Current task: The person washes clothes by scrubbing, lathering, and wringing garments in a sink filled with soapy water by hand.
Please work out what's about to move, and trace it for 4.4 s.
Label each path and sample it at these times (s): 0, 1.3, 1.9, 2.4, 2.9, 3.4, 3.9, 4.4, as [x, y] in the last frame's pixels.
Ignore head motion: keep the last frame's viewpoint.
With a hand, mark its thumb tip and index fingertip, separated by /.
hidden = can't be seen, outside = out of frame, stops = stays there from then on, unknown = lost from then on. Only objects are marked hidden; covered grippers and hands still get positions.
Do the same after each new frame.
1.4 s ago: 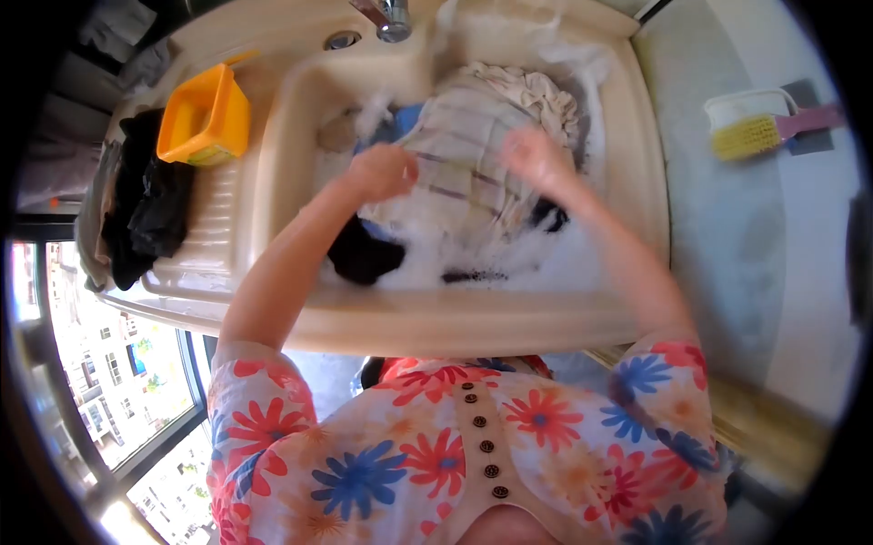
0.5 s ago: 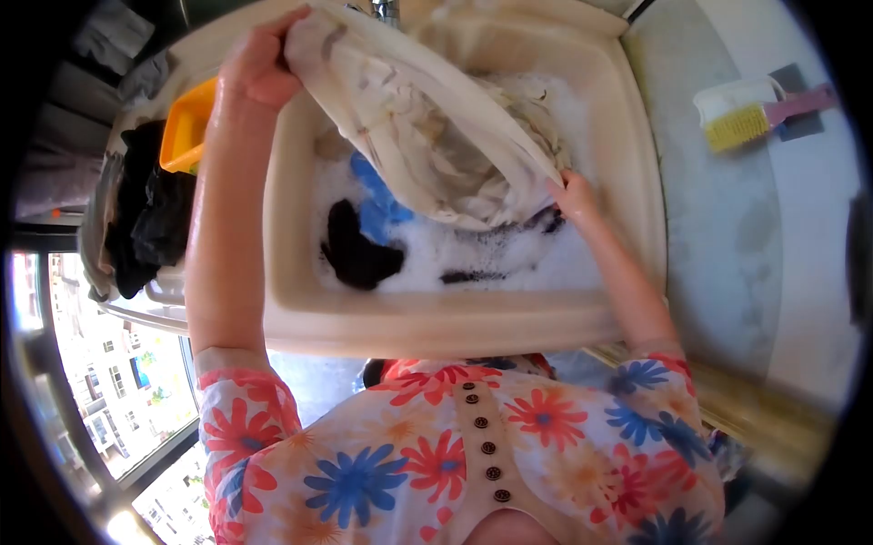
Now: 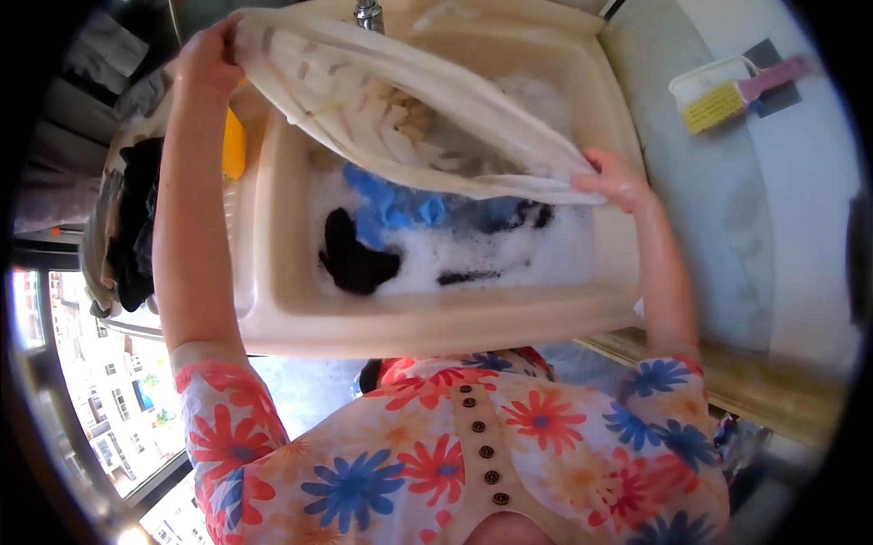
cream striped garment: [416, 116] [476, 160] [417, 185] [403, 210] [400, 209] [414, 176] [419, 192] [398, 204]
left hand: [230, 19]/[243, 13] [369, 186]/[372, 170] [385, 163]/[395, 153] [380, 151]/[391, 140] [379, 140]/[390, 129] [374, 152]/[390, 145] [397, 180]/[408, 171] [363, 218]/[359, 191]
right hand: [580, 178]/[575, 163] [395, 158]/[392, 156] [297, 155]/[286, 143] [206, 156]/[209, 154] [165, 133]/[169, 134] [388, 185]/[388, 180] [419, 150]/[416, 147] [453, 165]/[450, 162]

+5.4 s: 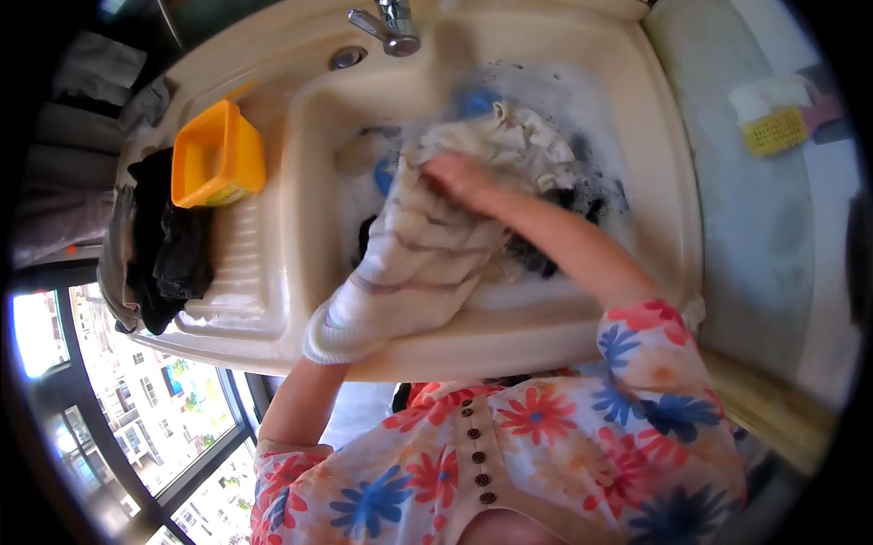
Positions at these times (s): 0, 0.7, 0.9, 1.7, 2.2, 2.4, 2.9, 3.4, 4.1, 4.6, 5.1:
cream striped garment: [430, 232] [401, 234] [424, 199] [461, 199] [480, 210] [463, 198] [468, 192] [480, 203] [478, 204] [510, 207] [519, 192]
left hand: [465, 278]/[472, 223] [411, 236]/[416, 183] [409, 238]/[428, 206] [449, 161]/[471, 145] [449, 152]/[465, 150] [482, 178]/[485, 162] [392, 195]/[385, 165] [443, 156]/[442, 153] [396, 136]/[426, 119] [460, 156]/[470, 154] [444, 152]/[462, 151]
right hand: [428, 187]/[420, 180] [441, 174]/[431, 154] [552, 87]/[549, 93] [515, 132]/[499, 114] [455, 148]/[464, 159] [502, 141]/[487, 143] [589, 145]/[567, 124] [547, 173]/[541, 159] [536, 217]/[524, 197] [458, 137]/[463, 142] [448, 165]/[460, 163]

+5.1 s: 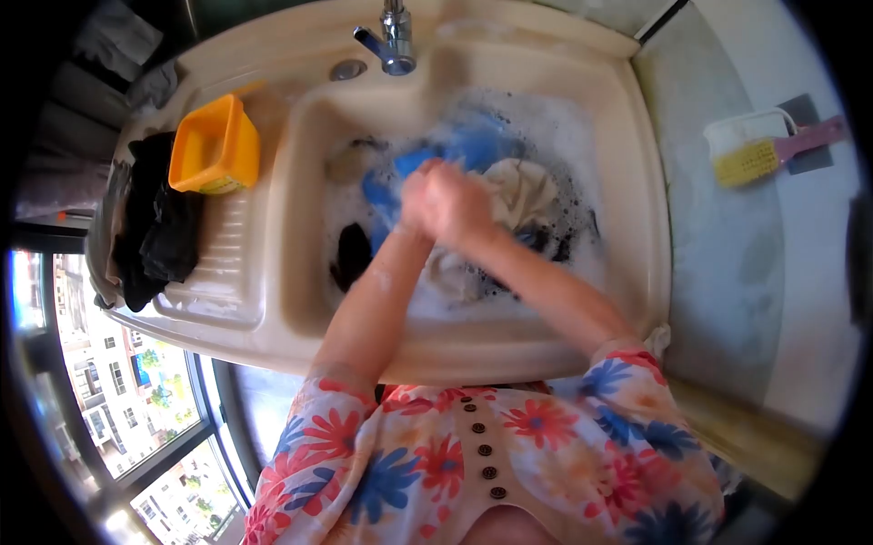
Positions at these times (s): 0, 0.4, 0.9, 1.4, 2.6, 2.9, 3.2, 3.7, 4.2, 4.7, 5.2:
cream striped garment: [491, 211] [477, 209] [484, 208] [486, 229] [486, 202] [492, 197] [494, 219] [522, 169] [501, 208] [484, 218] [495, 200]
left hand: [426, 169]/[442, 170] [450, 209]/[443, 192] [426, 165]/[438, 136] [443, 162]/[456, 162] [433, 160]/[447, 147] [436, 151]/[453, 147] [448, 159]/[468, 155] [470, 196]/[443, 174] [417, 137]/[436, 141] [438, 161]/[458, 159] [453, 92]/[481, 110]
right hand: [427, 180]/[438, 180] [552, 135]/[548, 135] [538, 178]/[523, 161] [446, 162]/[452, 168] [532, 245]/[524, 221] [501, 158]/[487, 140] [443, 150]/[452, 151] [583, 80]/[577, 94] [530, 214]/[524, 195] [442, 160]/[449, 159] [506, 147]/[490, 109]

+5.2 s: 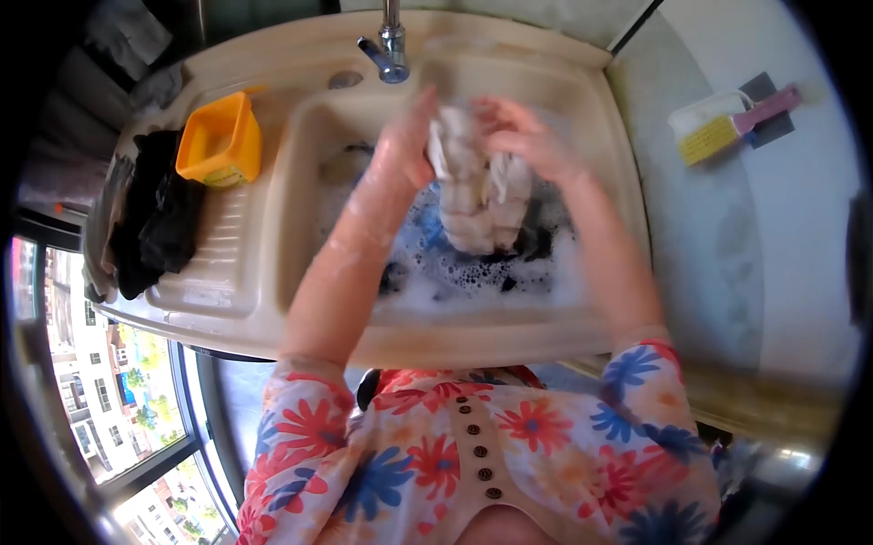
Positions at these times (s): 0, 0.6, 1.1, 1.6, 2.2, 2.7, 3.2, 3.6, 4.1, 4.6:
cream striped garment: [477, 184] [530, 145] [470, 185] [458, 221] [465, 214] [467, 203] [515, 187] [457, 196] [476, 208] [460, 230]
left hand: [440, 91]/[463, 106] [467, 200]/[463, 180] [410, 140]/[425, 138] [426, 169]/[441, 167] [452, 169]/[465, 170] [436, 167]/[425, 167] [484, 223]/[482, 197] [413, 151]/[421, 143] [420, 162]/[434, 172] [426, 174]/[437, 172]
right hand: [486, 135]/[471, 106] [593, 38]/[583, 20] [526, 154]/[507, 125] [434, 155]/[441, 164] [463, 171]/[461, 170] [504, 146]/[488, 122] [546, 115]/[532, 81] [521, 224]/[516, 203] [420, 188]/[418, 174] [430, 163]/[441, 165]

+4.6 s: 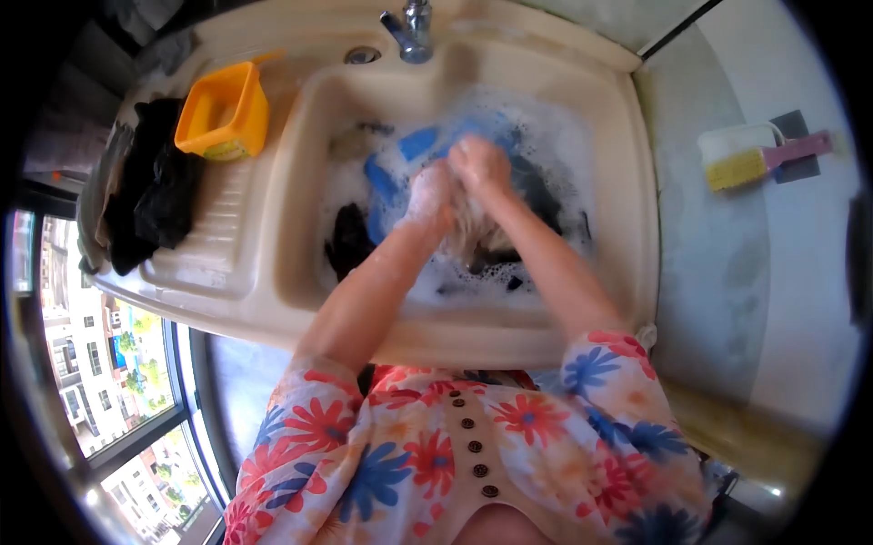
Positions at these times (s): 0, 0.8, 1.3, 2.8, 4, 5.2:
cream striped garment: [472, 225] [465, 193] [473, 204] [490, 193] [486, 195] [446, 184]
left hand: [441, 162]/[453, 161] [393, 150]/[369, 142] [447, 165]/[448, 150] [459, 149]/[469, 154] [461, 143]/[469, 149] [404, 142]/[436, 147]
right hand: [447, 151]/[458, 154] [551, 183]/[538, 169] [536, 242]/[526, 219] [544, 138]/[553, 140] [545, 140]/[549, 150] [472, 127]/[484, 110]

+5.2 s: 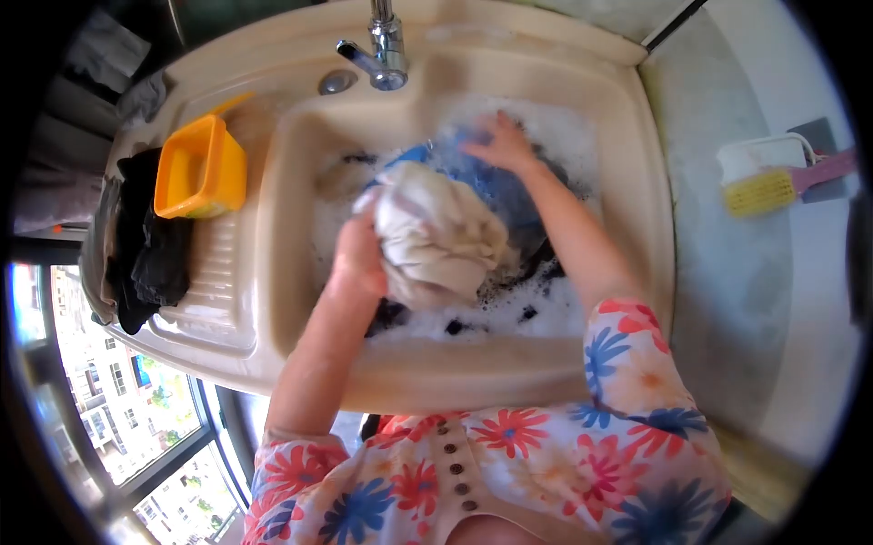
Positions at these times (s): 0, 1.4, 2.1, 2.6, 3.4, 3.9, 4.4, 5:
cream striped garment: [434, 234] [352, 219] [363, 221] [371, 221] [318, 216] [338, 173] [481, 192] [469, 230]
blue garment: [471, 170] [484, 265] [516, 276] [504, 283] [522, 290] stops
dark wet garment: [535, 245] [535, 245] [553, 195] [555, 248] stops
left hand: [382, 193]/[420, 191] [305, 172]/[333, 156] [330, 186]/[349, 171] [342, 184]/[357, 174] [247, 194]/[272, 163] [224, 107]/[280, 73] [425, 169]/[433, 171] [421, 163]/[444, 169]
right hand: [466, 146]/[479, 123] [454, 224]/[439, 195] [502, 192]/[510, 183] [484, 249]/[487, 237] [413, 217]/[414, 203] [399, 306]/[387, 289] [544, 148]/[542, 146] [423, 206]/[430, 193]

